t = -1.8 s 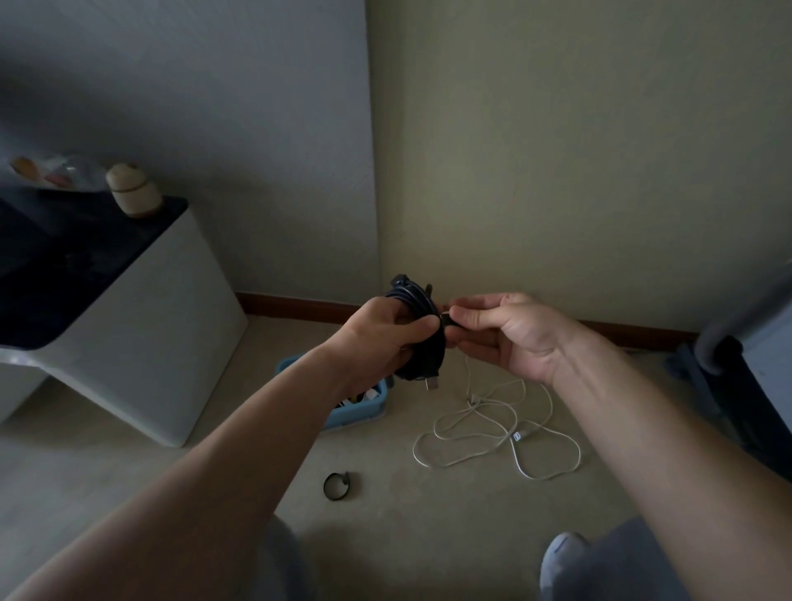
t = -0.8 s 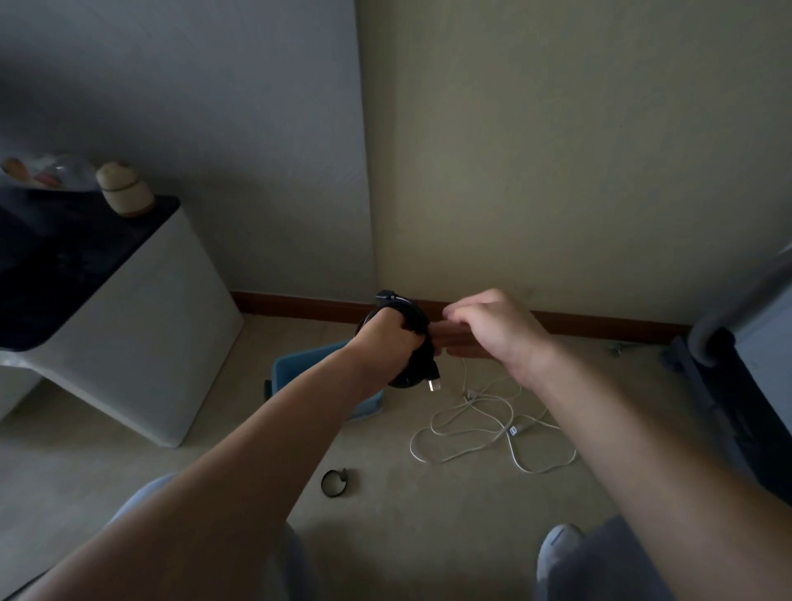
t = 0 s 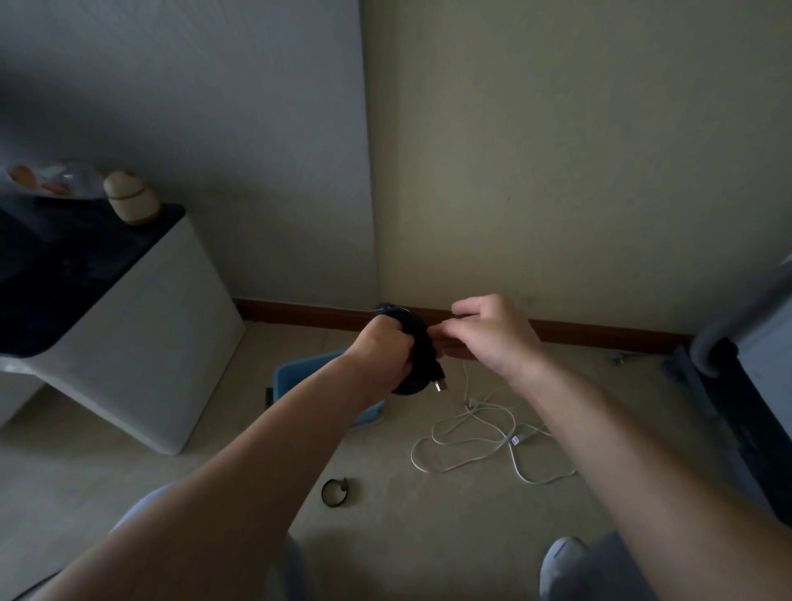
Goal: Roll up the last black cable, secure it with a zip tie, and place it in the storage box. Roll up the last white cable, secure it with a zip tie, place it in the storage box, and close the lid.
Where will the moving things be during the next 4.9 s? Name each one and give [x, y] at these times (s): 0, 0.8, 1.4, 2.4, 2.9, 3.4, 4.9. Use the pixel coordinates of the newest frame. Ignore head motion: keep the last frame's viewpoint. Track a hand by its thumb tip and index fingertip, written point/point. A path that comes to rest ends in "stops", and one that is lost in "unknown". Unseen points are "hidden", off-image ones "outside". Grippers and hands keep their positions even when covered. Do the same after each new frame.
coiled black cable: [418, 351] [414, 347] [421, 348] [430, 393] [370, 359] [336, 364] [351, 383]
white cable: [490, 435] [490, 435] [490, 435] [490, 435] [490, 435] [490, 435] [507, 413]
left hand: [401, 346]/[414, 352] [400, 344]/[420, 341] [403, 345]/[419, 348] [414, 395]/[440, 317] [359, 337]/[358, 348] [323, 357]/[322, 364] [463, 418]/[475, 422]
right hand: [428, 328]/[447, 317] [408, 336]/[423, 325] [410, 346]/[423, 330] [424, 371]/[421, 356] [375, 335]/[378, 321] [354, 355]/[364, 346] [538, 453]/[530, 446]

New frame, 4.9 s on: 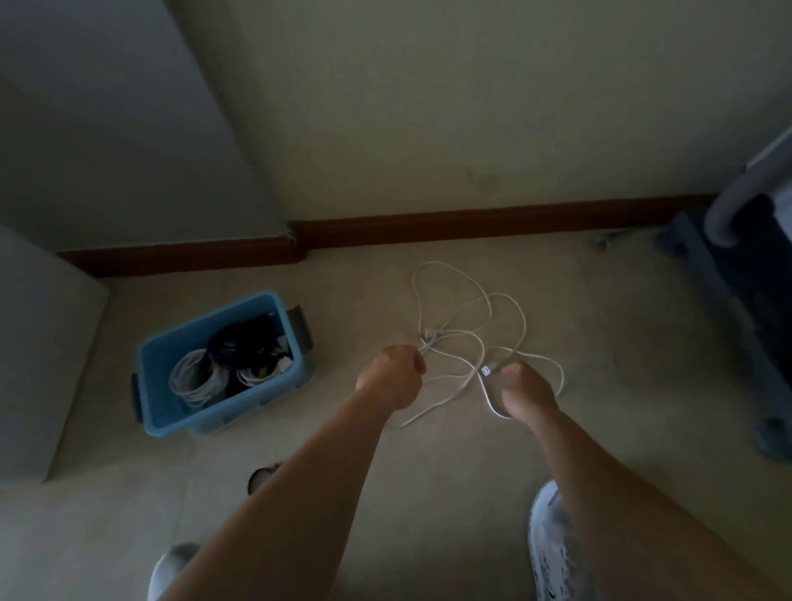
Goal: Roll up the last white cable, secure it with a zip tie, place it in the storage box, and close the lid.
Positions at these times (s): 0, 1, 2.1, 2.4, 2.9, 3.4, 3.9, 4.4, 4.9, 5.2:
white cable: [470, 349] [424, 391] outside outside [345, 530] [312, 533] [372, 561] [381, 574] outside outside
left hand: [411, 370]/[428, 371] [401, 300]/[404, 261] [36, 239]/[240, 266] [147, 248]/[135, 307] outside/[31, 137] outside [104, 244]/[98, 114] [237, 334]/[275, 316] [196, 314]/[301, 386] [153, 266]/[196, 409]
right hand: [514, 386]/[504, 376] [385, 279]/[403, 311] [200, 134]/[225, 170] [206, 148]/[341, 226] [308, 283]/[310, 329] [258, 359]/[183, 328] [240, 363]/[197, 393] [211, 379]/[154, 343] [183, 305]/[282, 287] [240, 242]/[262, 255]

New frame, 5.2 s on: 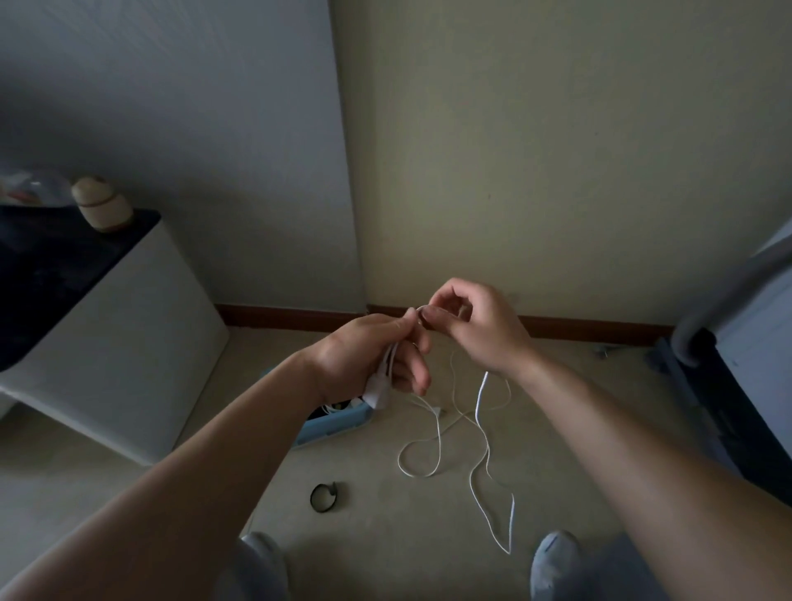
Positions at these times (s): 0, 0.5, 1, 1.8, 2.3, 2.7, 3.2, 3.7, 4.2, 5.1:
white cable: [460, 409] [445, 410] [446, 395] [437, 396] [446, 378] [432, 377] [392, 330] [388, 340] [403, 359] [383, 327]
left hand: [414, 313]/[424, 351] [370, 272]/[391, 288] [320, 261]/[344, 254] [398, 308]/[404, 338] [423, 317]/[427, 342] [400, 285]/[408, 308] [348, 254]/[375, 253] [375, 278]/[399, 282] [418, 319]/[432, 342] [371, 259]/[380, 279]
right hand: [423, 310]/[431, 315] [411, 329]/[399, 353] [423, 340]/[423, 348] [402, 332]/[390, 326] [421, 299]/[453, 318] [420, 308]/[429, 319] [402, 344]/[392, 360] [399, 370]/[429, 390] [412, 333]/[442, 347] [422, 313]/[415, 331]

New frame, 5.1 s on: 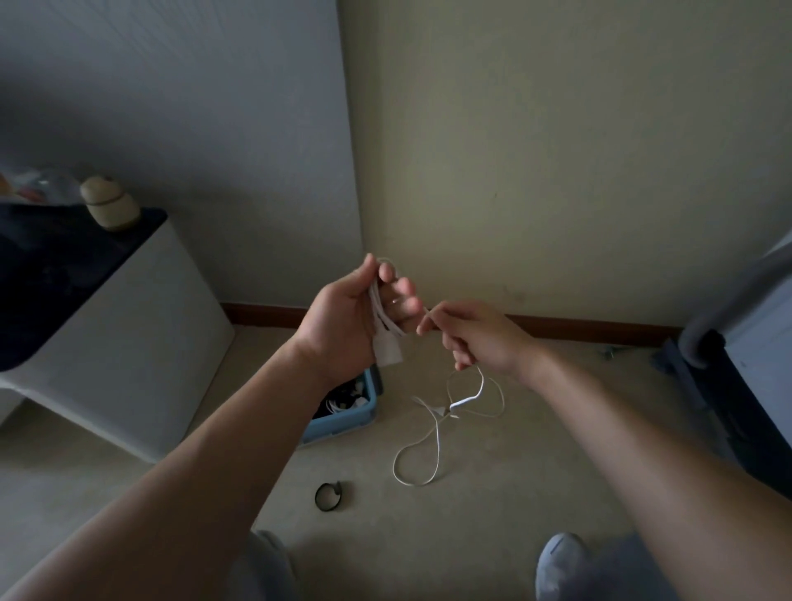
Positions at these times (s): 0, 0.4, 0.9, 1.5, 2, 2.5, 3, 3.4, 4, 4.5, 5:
white cable: [391, 327] [388, 312] [382, 324] [381, 330] [394, 347] [411, 346] [392, 334] [379, 324] [385, 328] [418, 363] [412, 331]
left hand: [379, 259]/[389, 279] [365, 257]/[384, 254] [387, 272]/[405, 280] [378, 279]/[398, 283] [411, 327]/[431, 325] [444, 313]/[462, 347] [406, 287]/[424, 289] [378, 272]/[406, 271] [397, 311]/[412, 287] [439, 313]/[469, 353] [417, 278]/[399, 302]
right hand: [429, 313]/[423, 331] [433, 334]/[438, 354] [410, 350]/[401, 359] [416, 358]/[415, 368] [417, 354]/[419, 367] [424, 315]/[467, 315] [422, 319]/[429, 337] [404, 348]/[385, 346] [425, 356]/[419, 367] [440, 319]/[459, 307] [435, 314]/[450, 343]

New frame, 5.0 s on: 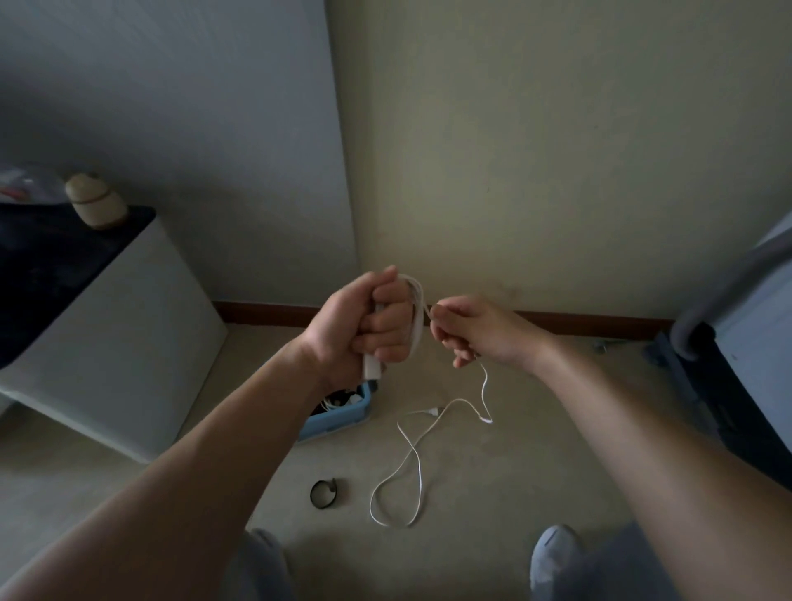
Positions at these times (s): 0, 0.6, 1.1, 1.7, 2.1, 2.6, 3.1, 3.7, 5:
white cable: [402, 327] [371, 311] [384, 325] [407, 347] [383, 318] [380, 314] [388, 326] [406, 346] [367, 309]
left hand: [406, 273]/[388, 298] [344, 239]/[382, 267] [394, 263]/[416, 299] [435, 315]/[436, 352] [382, 261]/[394, 285] [367, 251]/[402, 277] [401, 260]/[422, 303] [432, 303]/[445, 340] [358, 242]/[390, 278]
right hand: [426, 310]/[441, 338] [405, 362]/[396, 373] [411, 340]/[402, 353] [437, 300]/[441, 303] [425, 326]/[427, 352] [389, 362]/[406, 376] [408, 342]/[416, 351] [440, 292]/[458, 291] [384, 349]/[385, 359]

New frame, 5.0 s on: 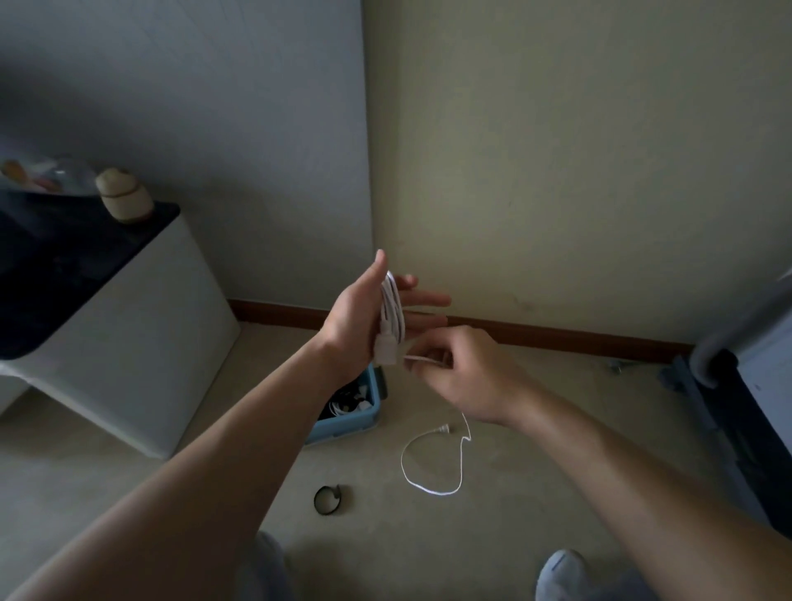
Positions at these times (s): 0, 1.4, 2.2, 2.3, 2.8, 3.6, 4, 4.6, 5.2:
white cable: [391, 318] [413, 333] [398, 315] [406, 321] [422, 350] [423, 337] [405, 312] [407, 313] [427, 340]
left hand: [386, 250]/[416, 288] [429, 281]/[428, 308] [377, 249]/[428, 280] [398, 257]/[441, 297] [449, 286]/[467, 359] [452, 299]/[452, 334] [402, 256]/[419, 283] [408, 267]/[430, 290] [441, 297]/[442, 357]
right hand: [406, 360]/[407, 370] [453, 338]/[448, 349] [419, 372]/[418, 382] [427, 363]/[430, 384] [462, 315]/[489, 341] [466, 302]/[470, 327] [443, 351]/[438, 380] [413, 361]/[423, 382] [442, 338]/[451, 343]

